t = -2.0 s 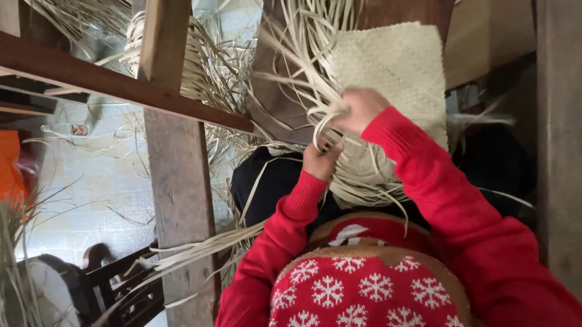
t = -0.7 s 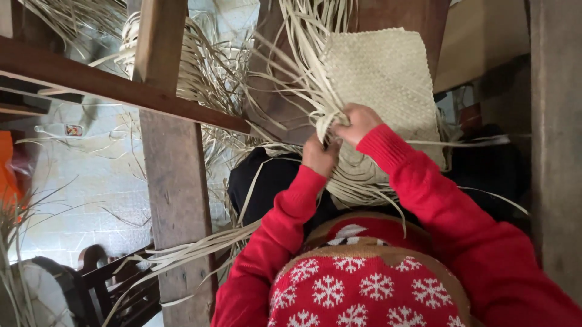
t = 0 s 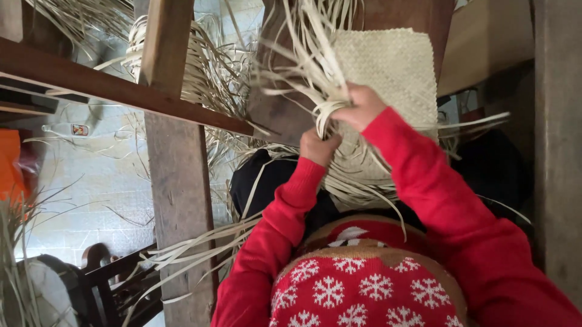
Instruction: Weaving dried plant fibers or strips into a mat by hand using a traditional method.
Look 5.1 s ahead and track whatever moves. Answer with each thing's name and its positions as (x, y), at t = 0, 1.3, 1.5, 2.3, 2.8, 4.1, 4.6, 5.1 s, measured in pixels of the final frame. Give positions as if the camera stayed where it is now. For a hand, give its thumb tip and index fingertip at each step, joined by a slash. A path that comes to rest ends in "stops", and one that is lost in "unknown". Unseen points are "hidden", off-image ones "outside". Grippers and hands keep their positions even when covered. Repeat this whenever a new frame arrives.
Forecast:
left hand: (337, 137)/(334, 138) (270, 99)/(259, 89) (308, 150)/(313, 145) (305, 170)/(300, 165) (315, 157)/(314, 157) (326, 123)/(329, 121) (306, 135)/(305, 136) (121, 173)/(107, 172)
right hand: (328, 123)/(326, 105) (451, 149)/(464, 150) (399, 130)/(394, 123) (343, 141)/(339, 131) (328, 105)/(333, 110) (334, 119)/(336, 116) (332, 115)/(333, 115) (332, 117)/(331, 109)

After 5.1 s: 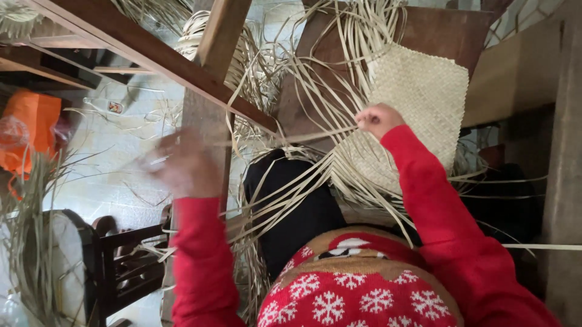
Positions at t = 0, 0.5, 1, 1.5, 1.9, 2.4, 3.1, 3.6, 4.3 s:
left hand: (166, 138)/(154, 135) (359, 136)/(357, 125) (334, 149)/(331, 151) (282, 179)/(283, 169) (334, 149)/(332, 150) (331, 159)/(326, 159) (337, 147)/(336, 150) (334, 154)/(335, 152) (335, 153)/(337, 152)
right hand: (357, 126)/(357, 118) (368, 122)/(372, 115) (364, 128)/(364, 123) (365, 130)/(364, 124) (367, 122)/(373, 115) (369, 121)/(373, 115) (364, 128)/(370, 123) (353, 130)/(355, 126) (344, 169)/(350, 167)

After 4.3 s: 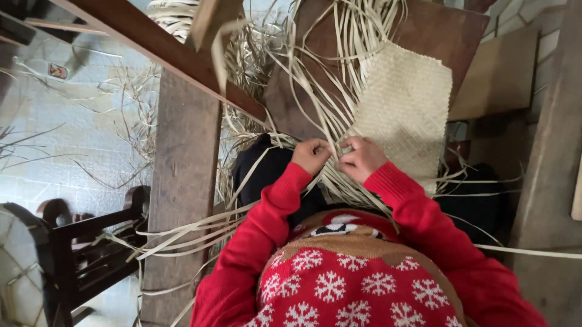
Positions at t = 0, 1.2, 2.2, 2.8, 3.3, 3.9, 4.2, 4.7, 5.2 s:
woven straw mat with loose strands: (397, 116) (410, 117) (409, 110) (414, 112) (405, 112) (411, 114) (407, 111) (410, 111) (416, 112)
left hand: (329, 149)/(330, 148) (337, 155)/(331, 153) (341, 143)/(338, 140) (349, 144)/(344, 148) (343, 135)/(342, 135) (350, 143)/(346, 137) (343, 140)/(342, 130) (346, 135)/(347, 133) (353, 141)/(348, 135)
right hand: (337, 167)/(344, 165) (326, 133)/(325, 122) (343, 158)/(355, 155) (337, 130)/(353, 118) (349, 151)/(360, 146) (355, 122)/(362, 105) (345, 129)/(360, 111) (357, 148)/(367, 143) (352, 128)/(360, 113)

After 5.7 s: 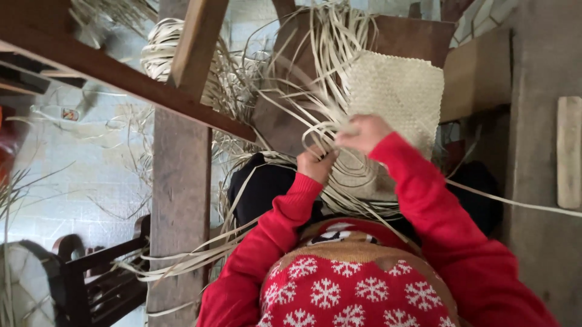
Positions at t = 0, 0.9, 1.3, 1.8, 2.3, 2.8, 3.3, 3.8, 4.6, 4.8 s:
left hand: (336, 147)/(334, 143) (330, 140)/(331, 136) (335, 143)/(334, 144) (342, 141)/(336, 135) (344, 144)/(338, 137) (350, 138)/(329, 122) (343, 129)/(335, 133) (337, 96)/(335, 91) (317, 147)/(323, 132) (312, 152)/(306, 143)
right hand: (332, 146)/(347, 138) (339, 139)/(345, 135) (332, 129)/(341, 117) (349, 147)/(365, 140) (339, 135)/(344, 123) (338, 129)/(350, 119) (361, 135)/(382, 121) (374, 175)/(376, 177) (390, 136)/(390, 127) (341, 144)/(340, 134)

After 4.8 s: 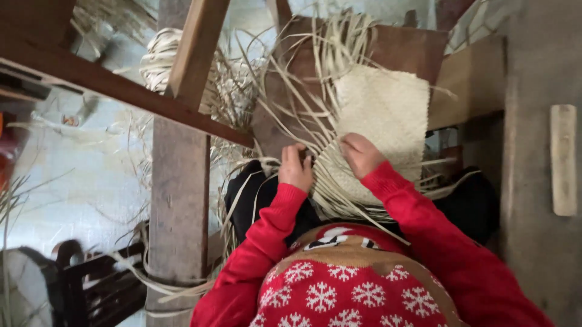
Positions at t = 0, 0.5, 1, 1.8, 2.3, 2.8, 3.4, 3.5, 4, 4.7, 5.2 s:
woven straw mat with loose strands: (376, 134) (377, 131) (376, 133) (388, 137) (390, 135) (393, 131) (399, 130) (408, 129) (395, 136) (384, 132) (382, 132)
left hand: (309, 159)/(303, 150) (305, 177)/(305, 178) (322, 162)/(318, 161) (336, 164)/(333, 162) (364, 121)/(361, 108) (354, 132)/(336, 105) (365, 159)/(364, 145) (362, 159)/(360, 139) (350, 167)/(349, 146) (334, 139)/(332, 141) (295, 173)/(293, 176)
right hand: (337, 151)/(336, 142) (342, 149)/(339, 140) (353, 138)/(346, 131) (356, 122)/(360, 129) (368, 112)/(369, 113) (364, 123)/(360, 120) (349, 125)/(361, 128) (350, 123)/(360, 125) (262, 255)/(261, 254) (339, 140)/(335, 134) (336, 141)/(337, 139)

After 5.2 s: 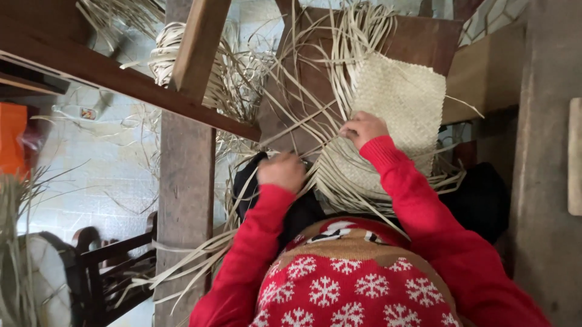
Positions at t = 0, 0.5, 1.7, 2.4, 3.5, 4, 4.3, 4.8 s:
woven straw mat with loose strands: (389, 125) (384, 128) (377, 121) (384, 125) stops
left hand: (299, 166)/(297, 169) (145, 260)/(143, 264) (318, 146)/(315, 144) (330, 139)/(326, 142) (341, 122)/(336, 119) (352, 122)/(351, 122) stops
right hand: (342, 135)/(344, 132) (344, 131)/(342, 130) (316, 87)/(326, 86) (337, 122)/(335, 122) (341, 119)/(341, 115) (386, 75)/(383, 80) (358, 119)/(358, 112) (358, 119)/(357, 116)

